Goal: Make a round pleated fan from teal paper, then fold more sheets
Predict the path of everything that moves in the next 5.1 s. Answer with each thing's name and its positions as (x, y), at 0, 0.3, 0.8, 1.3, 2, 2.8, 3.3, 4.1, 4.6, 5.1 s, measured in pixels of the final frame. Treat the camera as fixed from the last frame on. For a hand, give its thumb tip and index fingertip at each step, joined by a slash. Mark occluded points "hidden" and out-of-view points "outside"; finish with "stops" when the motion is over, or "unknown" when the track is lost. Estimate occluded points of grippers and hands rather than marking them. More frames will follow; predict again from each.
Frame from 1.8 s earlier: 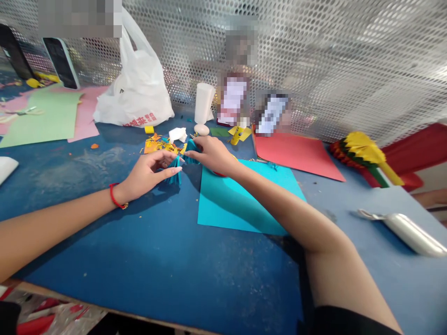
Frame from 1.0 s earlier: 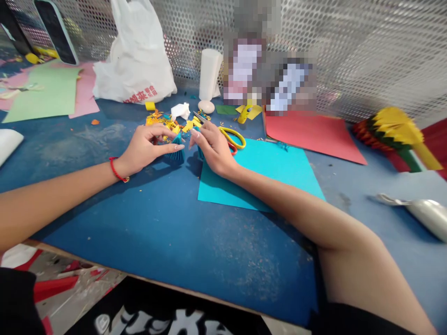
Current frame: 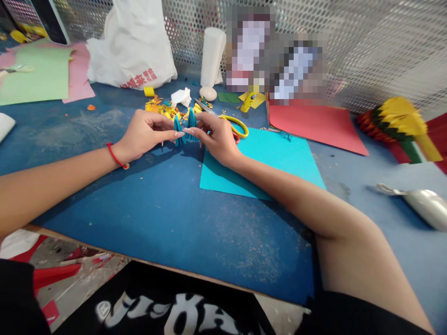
teal pleated paper fan: (184, 128) (183, 128) (181, 128) (182, 131) (184, 128) (187, 136) (186, 139) (187, 150) (191, 135) (186, 141)
left hand: (187, 136)/(177, 136) (187, 138)/(181, 136) (188, 138)/(185, 133) (190, 143)/(180, 134) (190, 137)/(183, 133) (192, 144)/(186, 147) (194, 147)/(188, 149) (194, 158)/(191, 165) (198, 140)/(190, 155) (190, 135)/(178, 158)
right hand: (184, 126)/(189, 127) (182, 135)/(188, 140) (179, 139)/(182, 143) (179, 139)/(186, 145) (176, 144)/(180, 144) (180, 133)/(199, 147) (180, 134)/(201, 146) (179, 159)/(180, 149) (197, 117)/(210, 141) (187, 130)/(199, 153)

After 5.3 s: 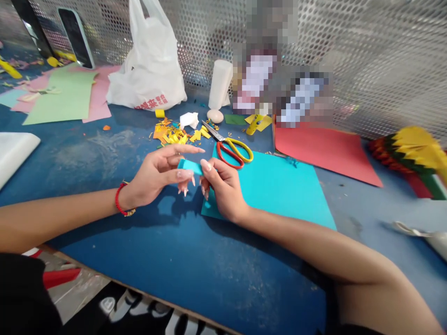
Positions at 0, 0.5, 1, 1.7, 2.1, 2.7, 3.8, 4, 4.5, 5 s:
teal pleated paper fan: (192, 167) (184, 169) (190, 166) (192, 166) (188, 168) (177, 167) (189, 170) (185, 171) (174, 169) (180, 163)
left hand: (193, 174)/(198, 153) (198, 175)/(196, 176) (204, 175)/(186, 182) (198, 177)/(182, 182) (195, 172)/(186, 179) (191, 169)/(167, 175) (194, 165)/(161, 177) (190, 160)/(166, 182) (193, 169)/(168, 189) (197, 177)/(195, 168)
right hand: (200, 161)/(205, 181) (186, 174)/(186, 187) (188, 175)/(182, 158) (188, 169)/(187, 162) (194, 164)/(209, 169) (193, 172)/(186, 173) (190, 173)/(193, 184) (186, 172)/(189, 183) (174, 183)/(178, 184) (186, 176)/(189, 183)

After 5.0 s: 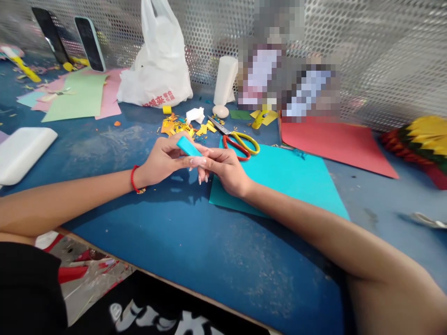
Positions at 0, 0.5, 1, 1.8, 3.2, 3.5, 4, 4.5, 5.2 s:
teal pleated paper fan: (189, 149) (189, 136) (201, 142) (198, 158) (203, 152) (203, 149) (205, 136) (205, 125) (202, 131)
left hand: (206, 162)/(203, 155) (188, 131)/(189, 142) (199, 136)/(191, 144) (193, 134)/(189, 127) (193, 155)/(201, 134) (187, 149)/(193, 131) (205, 149)/(198, 129) (196, 132)/(191, 126) (204, 153)/(197, 131)
right hand: (195, 160)/(197, 170) (200, 144)/(200, 142) (216, 132)/(223, 140) (201, 150)/(206, 145) (217, 145)/(222, 131) (218, 140)/(222, 131) (214, 134)/(222, 124) (204, 150)/(211, 143) (218, 134)/(230, 120)

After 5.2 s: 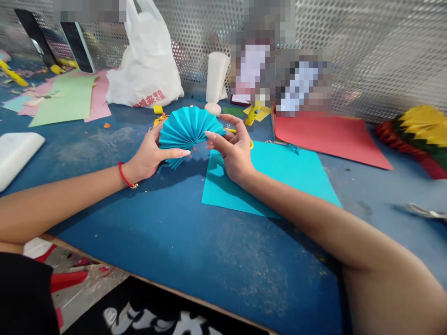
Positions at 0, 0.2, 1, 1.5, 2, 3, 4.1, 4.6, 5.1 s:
teal pleated paper fan: (191, 130) (190, 131) (187, 127) (187, 124) (191, 126) (189, 118) (189, 119) (191, 114) (187, 121)
left hand: (193, 152)/(186, 130) (192, 155)/(185, 135) (191, 147)/(180, 132) (187, 137)/(178, 134) (185, 136)/(179, 123) (183, 133)/(169, 121) (186, 135)/(170, 127) (185, 137)/(170, 124) (190, 147)/(178, 129)
right hand: (206, 133)/(219, 118) (209, 131)/(213, 124) (213, 134)/(211, 126) (207, 138)/(210, 127) (198, 141)/(208, 129) (203, 136)/(210, 128) (208, 139)/(212, 131) (211, 134)/(217, 128) (206, 134)/(214, 133)

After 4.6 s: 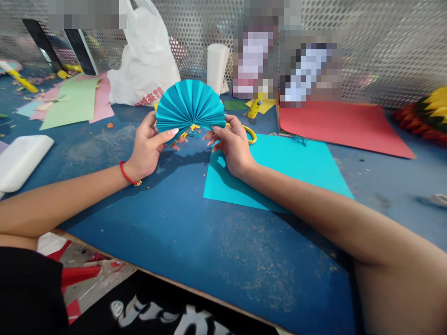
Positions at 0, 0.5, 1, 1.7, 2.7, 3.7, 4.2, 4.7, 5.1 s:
teal pleated paper fan: (190, 108) (186, 116) (186, 123) (186, 123) (177, 115) (177, 116) (188, 103) (171, 122) (178, 125)
left hand: (184, 132)/(169, 120) (189, 142)/(177, 125) (194, 143)/(180, 117) (190, 143)/(183, 123) (189, 138)/(169, 122) (193, 140)/(178, 125) (153, 111)/(168, 116) (133, 95)/(173, 101) (171, 126)/(166, 135)
right hand: (211, 127)/(217, 122) (205, 127)/(214, 127) (193, 138)/(209, 147) (186, 145)/(198, 160) (186, 150)/(187, 146) (193, 148)/(191, 149) (197, 142)/(194, 146) (199, 143)/(197, 149) (202, 146)/(202, 152)

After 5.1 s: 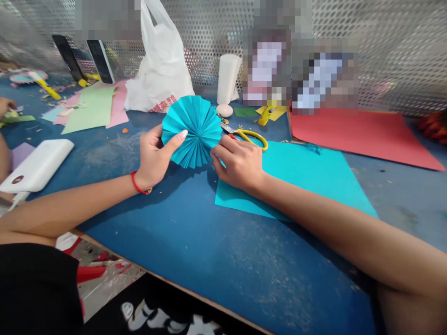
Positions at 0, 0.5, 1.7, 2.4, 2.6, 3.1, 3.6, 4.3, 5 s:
teal pleated paper fan: (192, 132) (189, 137) (194, 134) (188, 156) (185, 171) (189, 157) (185, 160) (181, 165) (180, 169)
left hand: (186, 133)/(180, 142) (185, 126)/(172, 135) (178, 128)/(167, 103) (180, 128)/(180, 109) (191, 141)/(189, 110) (188, 132)/(182, 116) (189, 135)/(187, 122) (191, 152)/(191, 129) (191, 156)/(194, 131)
right hand: (214, 153)/(213, 158) (214, 154)/(213, 159) (216, 148)/(215, 154) (225, 126)/(225, 122) (206, 150)/(199, 137) (195, 182)/(192, 130) (200, 164)/(196, 144) (199, 166)/(200, 153) (198, 171)/(199, 159)

